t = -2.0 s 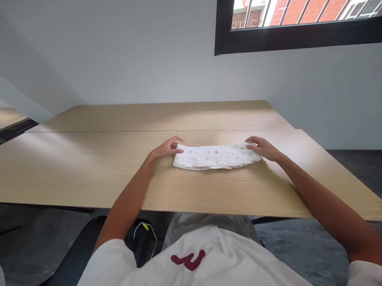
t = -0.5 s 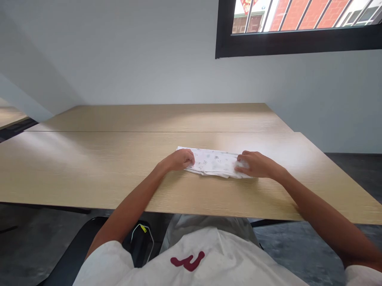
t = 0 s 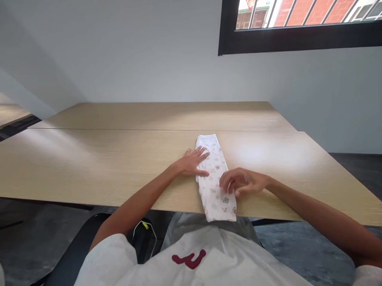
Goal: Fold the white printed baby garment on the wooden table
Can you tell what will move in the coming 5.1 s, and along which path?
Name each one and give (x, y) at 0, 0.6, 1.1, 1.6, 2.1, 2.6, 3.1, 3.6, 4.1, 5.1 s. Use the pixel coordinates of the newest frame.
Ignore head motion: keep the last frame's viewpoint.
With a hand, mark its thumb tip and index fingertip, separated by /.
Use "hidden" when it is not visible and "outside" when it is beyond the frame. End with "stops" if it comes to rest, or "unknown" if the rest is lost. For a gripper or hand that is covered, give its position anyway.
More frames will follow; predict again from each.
white printed baby pants: (214, 175) (213, 173) (212, 172) (212, 173) (215, 193) (216, 170) (212, 162) (213, 169) (212, 169) (217, 171)
left hand: (209, 176)/(210, 153) (206, 170)/(206, 166) (203, 171)/(202, 163) (203, 168)/(201, 168) (200, 170)/(200, 168) (197, 155)/(200, 149) (205, 163)/(210, 159) (207, 170)/(208, 158) (206, 169)/(203, 163) (208, 184)/(215, 168)
right hand: (235, 196)/(222, 189) (220, 167)/(218, 164) (223, 168)/(220, 162) (224, 168)/(222, 168) (240, 173)/(241, 180) (231, 152)/(230, 150) (226, 163)/(221, 155) (223, 169)/(220, 161) (222, 166)/(221, 164) (224, 175)/(221, 167)

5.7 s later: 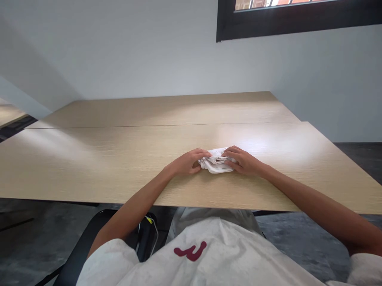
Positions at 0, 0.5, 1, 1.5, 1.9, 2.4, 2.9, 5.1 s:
white printed baby pants: (217, 160) (219, 159) (220, 159) (217, 163) (219, 164) (218, 163) (219, 161) (201, 160)
left hand: (201, 166)/(214, 157) (208, 162)/(212, 155) (213, 172)/(214, 148) (209, 174)/(215, 154) (211, 178)/(219, 169) (208, 168)/(215, 165) (211, 174)/(220, 158) (171, 140)/(174, 141)
right hand: (227, 163)/(220, 158) (226, 174)/(219, 154) (227, 159)/(223, 154) (232, 167)/(220, 160) (229, 163)/(224, 163) (225, 170)/(225, 163) (230, 161)/(226, 161) (248, 123)/(237, 116)

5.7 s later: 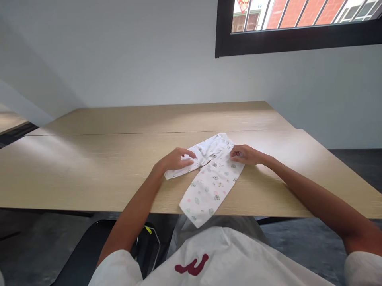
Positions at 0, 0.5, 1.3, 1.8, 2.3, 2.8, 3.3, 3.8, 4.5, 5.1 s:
white printed baby pants: (210, 171) (227, 159) (209, 155) (209, 147) (211, 143) (211, 148) (211, 151) (210, 154) (211, 167) (217, 174)
left hand: (193, 161)/(196, 159) (200, 162)/(202, 159) (182, 160)/(187, 155) (180, 161)/(186, 159) (180, 147)/(182, 148) (180, 145)/(178, 147) (177, 153)/(182, 145) (182, 158)/(184, 153) (203, 166)/(205, 154) (209, 174)/(211, 174)
right hand: (233, 159)/(233, 158) (238, 153)/(238, 146) (245, 165)/(236, 159) (246, 151)/(241, 152) (245, 152)/(239, 148) (243, 141)/(246, 141) (246, 147)/(242, 139) (242, 150)/(236, 145) (232, 217)/(218, 196) (236, 199)/(224, 197)

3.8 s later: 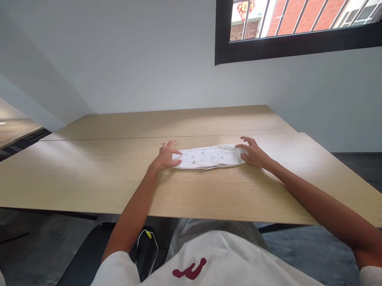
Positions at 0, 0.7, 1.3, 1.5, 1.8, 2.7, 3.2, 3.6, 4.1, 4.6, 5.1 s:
white printed baby pants: (210, 157) (210, 171) (215, 178) (218, 165) (218, 165) (217, 166) (218, 175) (219, 182) (217, 183) (217, 183) (213, 190)
left hand: (183, 161)/(184, 157) (203, 170)/(205, 157) (207, 178)/(210, 178) (199, 156)/(204, 156) (207, 178)/(212, 165) (205, 162)/(205, 158) (208, 173)/(211, 162) (211, 177)/(215, 168) (160, 152)/(159, 149) (147, 152)/(145, 150) (147, 153)/(146, 150)
right hand: (243, 154)/(236, 149) (231, 222)/(217, 200) (233, 203)/(221, 201) (219, 149)/(213, 139) (222, 162)/(219, 156) (227, 163)/(225, 157) (225, 161)/(226, 168) (227, 174)/(227, 175) (226, 177)/(227, 176) (228, 177)/(226, 176) (223, 183)/(220, 184)

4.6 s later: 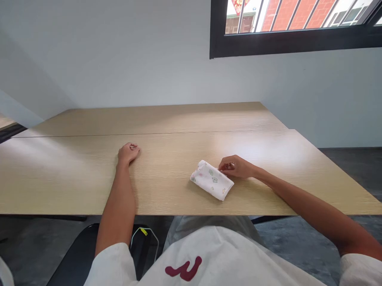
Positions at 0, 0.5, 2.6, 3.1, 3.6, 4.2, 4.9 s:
white printed baby pants: (212, 180) (207, 187) (208, 160) (216, 165) (217, 166) (208, 163) (213, 156)
left hand: (138, 149)/(136, 148) (138, 150)/(137, 147) (141, 151)/(140, 147) (178, 151)/(178, 141) (195, 178)/(197, 152) (188, 166)/(187, 156) (180, 144)/(178, 145)
right hand: (222, 174)/(220, 172) (218, 179)/(215, 180) (243, 159)/(233, 133) (250, 168)/(242, 152) unknown

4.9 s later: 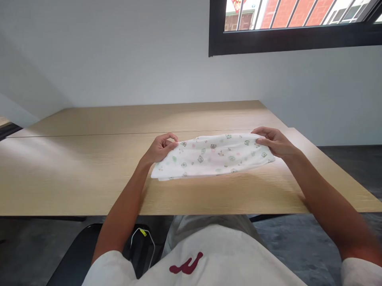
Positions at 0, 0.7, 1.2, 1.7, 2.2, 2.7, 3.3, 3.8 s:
white printed baby pants: (214, 156) (214, 166) (215, 181) (219, 187) (225, 171) (220, 173) (214, 170) (219, 172)
left hand: (179, 144)/(178, 145) (199, 163)/(197, 156) (211, 182)/(214, 158) (209, 160)/(210, 164) (214, 168)/(217, 159) (210, 179)/(210, 168) (198, 155)/(198, 151) (212, 179)/(217, 170)
right hand: (254, 141)/(250, 139) (238, 180)/(232, 175) (220, 175)/(213, 164) (233, 161)/(228, 161) (227, 169)/(222, 161) (229, 176)/(223, 165) (235, 147)/(234, 148) (230, 183)/(223, 171)

